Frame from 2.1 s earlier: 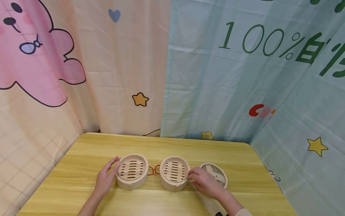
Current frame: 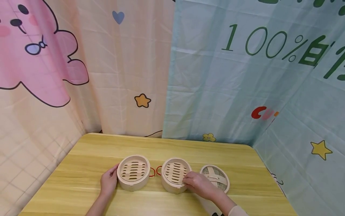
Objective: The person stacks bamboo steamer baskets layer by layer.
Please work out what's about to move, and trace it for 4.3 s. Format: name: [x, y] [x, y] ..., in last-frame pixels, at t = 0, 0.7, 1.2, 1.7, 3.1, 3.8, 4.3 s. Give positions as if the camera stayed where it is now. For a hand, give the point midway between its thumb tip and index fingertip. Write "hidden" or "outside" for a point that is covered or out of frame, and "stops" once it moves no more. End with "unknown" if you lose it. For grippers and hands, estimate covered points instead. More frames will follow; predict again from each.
bamboo steamer basket with red handles: [176, 175] [176, 167] [169, 161] [153, 156] [133, 163] stops
right hand: [183, 186] [183, 179] [175, 173] [160, 167] [139, 173] [137, 174] [137, 174]

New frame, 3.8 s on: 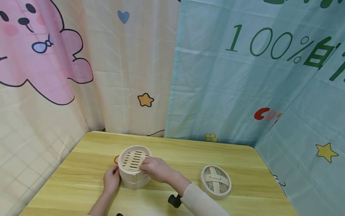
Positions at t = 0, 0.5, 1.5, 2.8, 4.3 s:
right hand: [140, 173] [139, 173] [138, 172] [208, 178] [213, 180]

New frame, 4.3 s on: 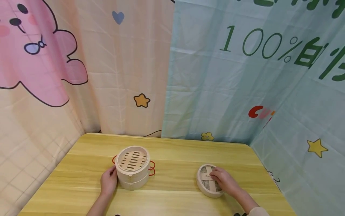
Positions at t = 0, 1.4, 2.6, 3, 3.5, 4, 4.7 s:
woven bamboo steamer lid: [211, 179] [165, 153] [130, 156] stops
right hand: [210, 178] [163, 151] [130, 152] stops

